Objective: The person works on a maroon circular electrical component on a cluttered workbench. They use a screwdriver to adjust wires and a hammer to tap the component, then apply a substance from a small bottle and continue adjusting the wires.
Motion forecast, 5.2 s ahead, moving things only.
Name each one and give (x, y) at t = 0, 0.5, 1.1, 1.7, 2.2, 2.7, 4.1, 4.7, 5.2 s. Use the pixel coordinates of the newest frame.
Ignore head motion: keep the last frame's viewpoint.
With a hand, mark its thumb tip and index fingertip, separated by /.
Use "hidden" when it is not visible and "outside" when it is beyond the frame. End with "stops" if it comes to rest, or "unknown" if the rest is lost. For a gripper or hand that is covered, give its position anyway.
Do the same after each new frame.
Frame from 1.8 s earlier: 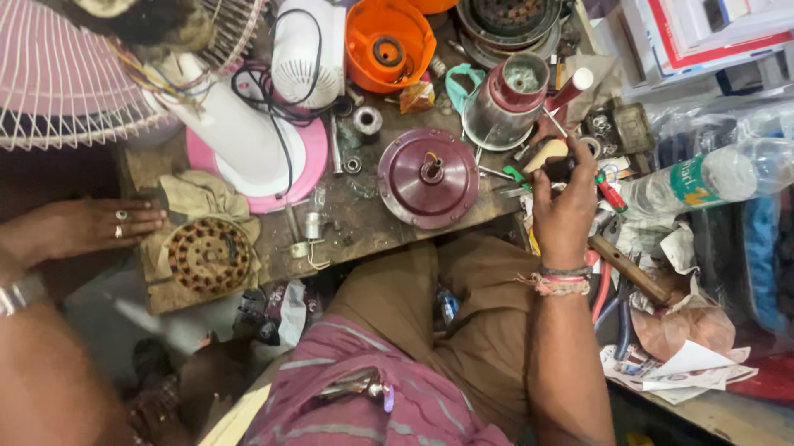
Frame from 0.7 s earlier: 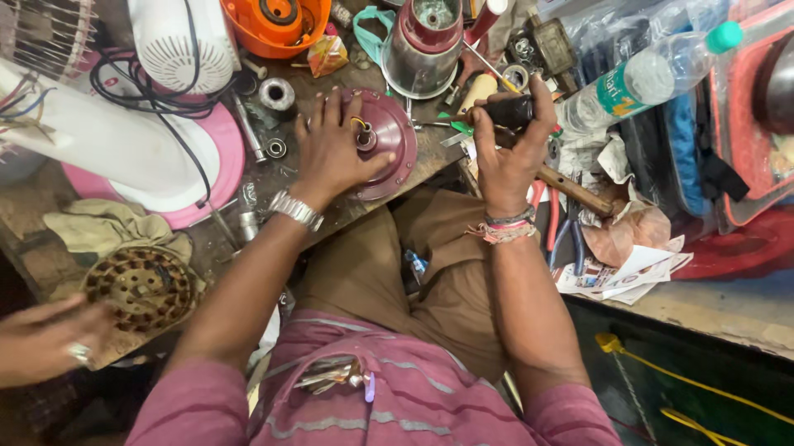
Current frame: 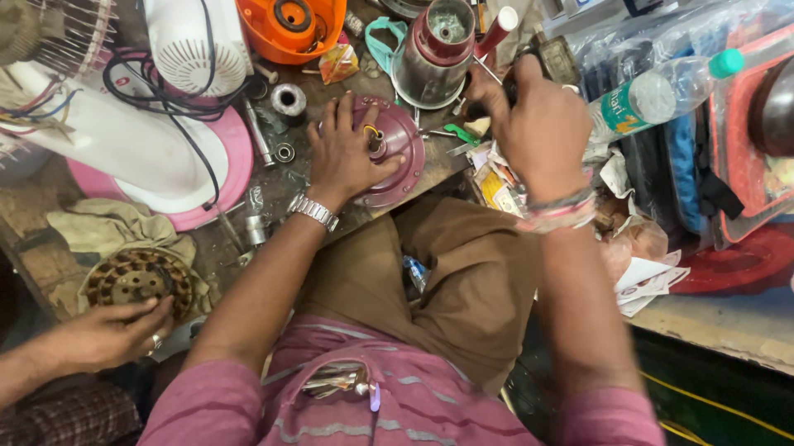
black-handled screwdriver: (494, 102) (464, 95) (507, 121) (461, 132) (461, 132) (461, 132) (461, 132) (461, 132) (446, 135)
wooden-handled hammer: hidden hidden hidden (580, 179) (505, 216) (492, 200) (603, 209) stops
left hand: (399, 166)/(373, 106) (398, 157)/(373, 103) (385, 141)/(371, 101) (400, 157)/(389, 100) (395, 161)/(371, 89) (392, 166)/(374, 91) (396, 151)/(360, 105) (397, 152)/(357, 108) (397, 160)/(364, 104)
right hand: (483, 96)/(521, 91) (468, 76)/(471, 48) (517, 127)/(525, 113) (545, 194)/(563, 185) (488, 228)/(475, 209) (465, 222)/(452, 202) (431, 163)/(432, 158) (424, 164)/(429, 154) (464, 152)/(467, 137)

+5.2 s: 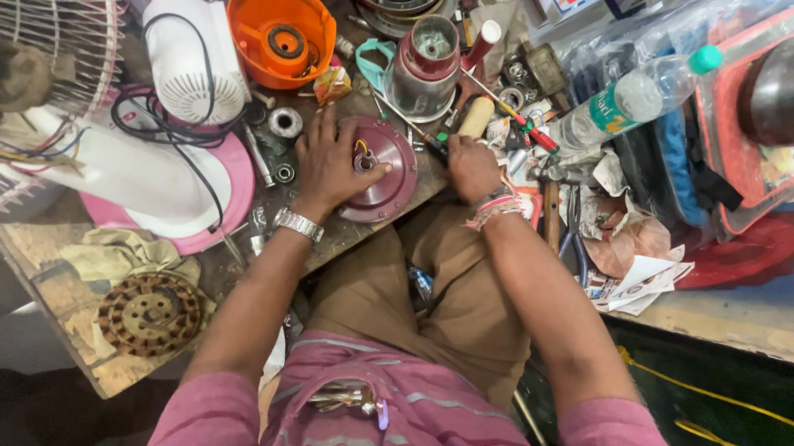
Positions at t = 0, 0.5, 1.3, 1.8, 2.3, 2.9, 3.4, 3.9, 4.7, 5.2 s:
black-handled screwdriver: (429, 140) (468, 110) (475, 111) (462, 104) (467, 101) (452, 107) (459, 118) (456, 118) (474, 151) (482, 148)
right hand: (454, 156)/(456, 141) (468, 128)/(489, 100) (473, 125)/(501, 74) (448, 126)/(449, 72) (460, 99)/(488, 75) (468, 111)/(448, 87) (457, 132)/(445, 87) (438, 106)/(443, 56) (488, 174)/(490, 160) (543, 180)/(551, 170)

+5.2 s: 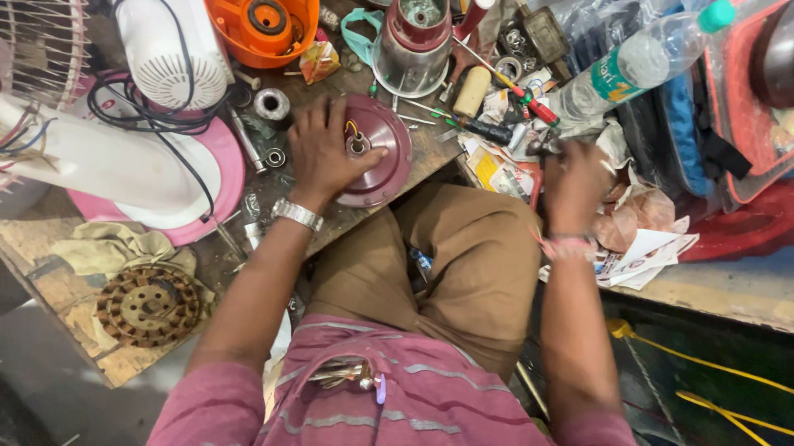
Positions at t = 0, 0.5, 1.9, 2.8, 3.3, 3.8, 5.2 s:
black-handled screwdriver: (478, 126) (478, 126) (478, 126) (478, 126) (478, 126) (478, 126) (483, 108)
wooden-handled hammer: (547, 167) (560, 181) (474, 155) (436, 209) (432, 203) (466, 180) hidden
left hand: (384, 154)/(341, 96) (386, 156)/(338, 103) (376, 168)/(357, 98) (375, 159)/(331, 102) (375, 159)/(327, 104) (377, 154)/(322, 103) (377, 164)/(336, 92)
right hand: (544, 158)/(553, 147) (545, 217)/(570, 196) (451, 171)/(457, 146) (457, 223)/(429, 209) (463, 212)/(432, 197) (491, 201)/(472, 179) (488, 123)/(507, 97)

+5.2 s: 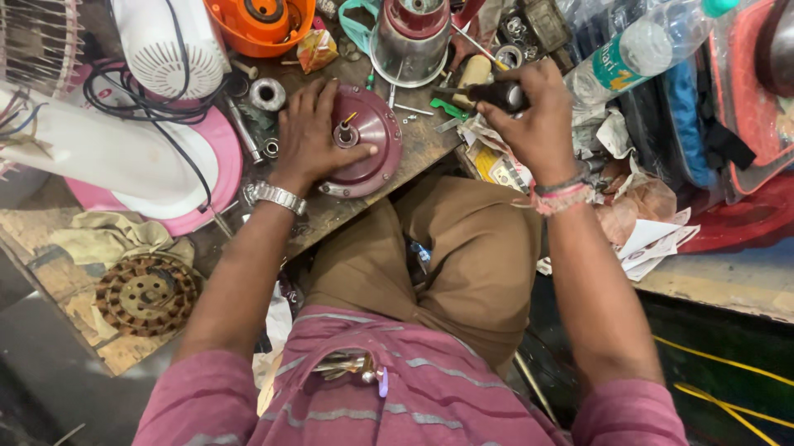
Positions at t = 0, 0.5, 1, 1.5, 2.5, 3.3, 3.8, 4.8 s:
black-handled screwdriver: (481, 94) (473, 115) (461, 118) (451, 117) (442, 98) (439, 96) (439, 92) (434, 97)
left hand: (375, 153)/(332, 80) (375, 137)/(332, 79) (376, 133)/(329, 84) stops
right hand: (486, 110)/(505, 83) (465, 118)/(508, 63) (459, 126)/(484, 81) (449, 129)/(457, 93) (454, 114)/(449, 80) (437, 93)/(474, 61) (446, 102)/(449, 40) (436, 87)/(469, 56)

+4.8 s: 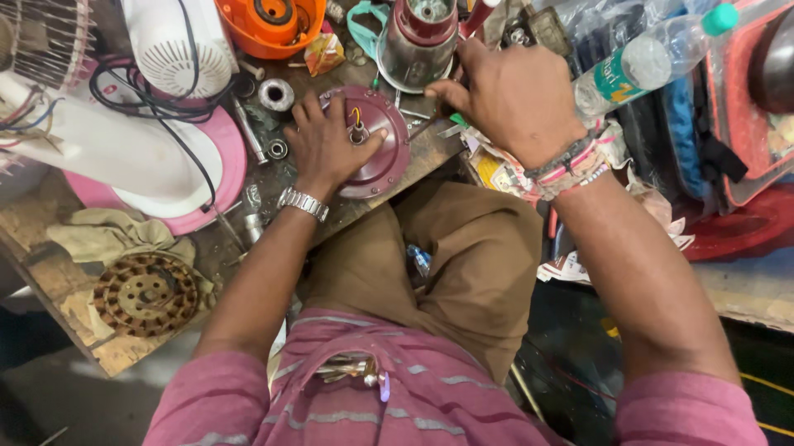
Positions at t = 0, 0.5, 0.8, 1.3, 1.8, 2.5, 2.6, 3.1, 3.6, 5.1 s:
black-handled screwdriver: (444, 109) (447, 108) (446, 106) (452, 107) (468, 98) (454, 130) (447, 125) (436, 118) (465, 118) (446, 115)
left hand: (381, 138)/(335, 93) (383, 137)/(338, 93) (382, 136)/(337, 93) (384, 139)/(338, 97) (388, 142)/(343, 97) (386, 142)/(341, 99) (387, 141)/(341, 100) (382, 142)/(337, 103) (389, 152)/(350, 87) (389, 139)/(340, 91)
right hand: (447, 100)/(480, 70) (441, 124)/(451, 73) (440, 90)/(470, 66) (448, 105)/(482, 75) (471, 114)/(465, 69) (468, 154)/(450, 125) (470, 147)/(437, 115) (456, 122)/(441, 79) (462, 126)/(477, 73) (443, 139)/(429, 91)

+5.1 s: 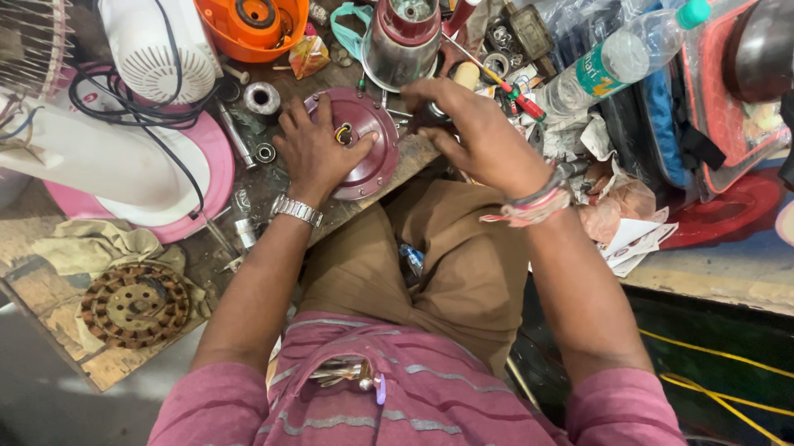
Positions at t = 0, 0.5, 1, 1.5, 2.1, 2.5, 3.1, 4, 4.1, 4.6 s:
black-handled screwdriver: (428, 118) (424, 113) (432, 109) (441, 102) (465, 111) (441, 124) (442, 120) (414, 111) (417, 111) (426, 110)
left hand: (372, 142)/(322, 96) (375, 144)/(332, 99) (375, 127)/(322, 92) (368, 124)/(321, 99) (373, 132)/(313, 106) (375, 145)/(336, 90) (373, 142)/(331, 90) (372, 133)/(326, 88) (374, 133)/(328, 86) (368, 128)/(324, 97)
right hand: (426, 141)/(410, 94) (408, 116)/(416, 58) (429, 107)/(437, 68) (444, 102)/(463, 65) (460, 111)/(507, 63) (442, 124)/(472, 83) (437, 120)/(466, 81) (412, 112)/(414, 63) (409, 112)/(410, 66) (423, 108)/(434, 75)

